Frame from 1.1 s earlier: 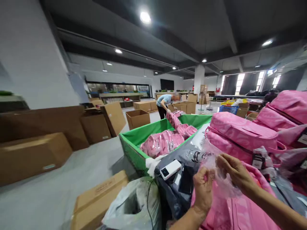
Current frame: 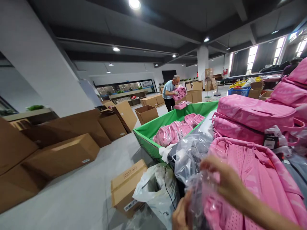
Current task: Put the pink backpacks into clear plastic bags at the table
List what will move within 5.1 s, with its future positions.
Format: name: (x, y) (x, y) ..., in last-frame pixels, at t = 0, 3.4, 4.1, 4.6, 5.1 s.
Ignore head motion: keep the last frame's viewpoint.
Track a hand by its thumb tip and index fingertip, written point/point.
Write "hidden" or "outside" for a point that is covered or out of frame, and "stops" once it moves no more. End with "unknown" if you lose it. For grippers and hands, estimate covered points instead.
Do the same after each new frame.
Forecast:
pink backpack: (249, 188) (249, 188) (247, 186) (245, 184) (239, 175)
clear plastic bag: (197, 176) (250, 191) (247, 189) (244, 187) (243, 195)
left hand: (189, 202)/(192, 188) (208, 159)/(210, 166) unknown

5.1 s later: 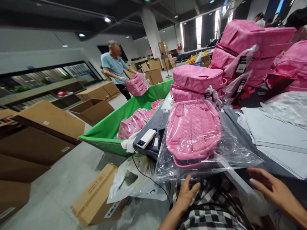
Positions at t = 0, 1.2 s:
left hand: (198, 180)/(195, 174) (227, 177)/(228, 179)
right hand: (247, 177)/(246, 169) (234, 191)/(230, 185)

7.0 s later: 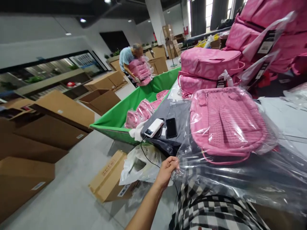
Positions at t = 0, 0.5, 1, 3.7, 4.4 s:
clear plastic bag: (230, 141) (230, 142) (230, 137) (233, 134) (222, 132)
left hand: (180, 160)/(179, 161) (178, 170)/(183, 168) (178, 144)/(180, 147) unknown

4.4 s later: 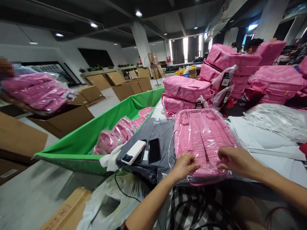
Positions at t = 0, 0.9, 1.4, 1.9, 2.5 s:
clear plastic bag: (204, 150) (201, 150) (201, 150) (211, 148) (207, 147)
left hand: (200, 166)/(195, 167) (182, 163)/(181, 162) (182, 164)/(181, 164) (186, 166)/(187, 165) (188, 164)/(189, 164)
right hand: (219, 161)/(226, 158) outside outside (273, 163)/(278, 175) (195, 158)/(195, 155)

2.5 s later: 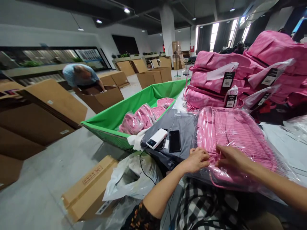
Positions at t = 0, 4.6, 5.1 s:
pink backpack: (222, 62) (221, 143) (218, 148)
left hand: (210, 163)/(210, 164) (195, 102)/(189, 111) (211, 116)/(208, 113)

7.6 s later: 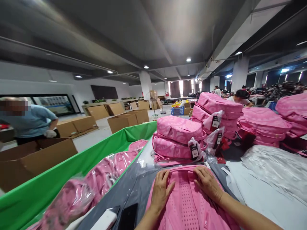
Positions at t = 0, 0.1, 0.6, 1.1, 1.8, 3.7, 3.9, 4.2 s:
pink backpack: (189, 201) (190, 207) (193, 222) (192, 228) (185, 220) (136, 196) stops
clear plastic bag: hidden hidden hidden hidden hidden (148, 157) (150, 155) (162, 143)
left hand: (172, 181)/(172, 172) (170, 189)/(172, 179) (181, 179)/(177, 172) (188, 183)/(180, 175) outside (192, 215)/(189, 187) (191, 210)/(189, 186) (193, 206)/(185, 185)
right hand: (197, 178)/(192, 171) (201, 185)/(193, 180) (194, 173)/(193, 173) (192, 180)/(192, 175) (194, 199)/(190, 189) (150, 169)/(152, 165) (158, 156)/(161, 157) (167, 124)/(168, 128)

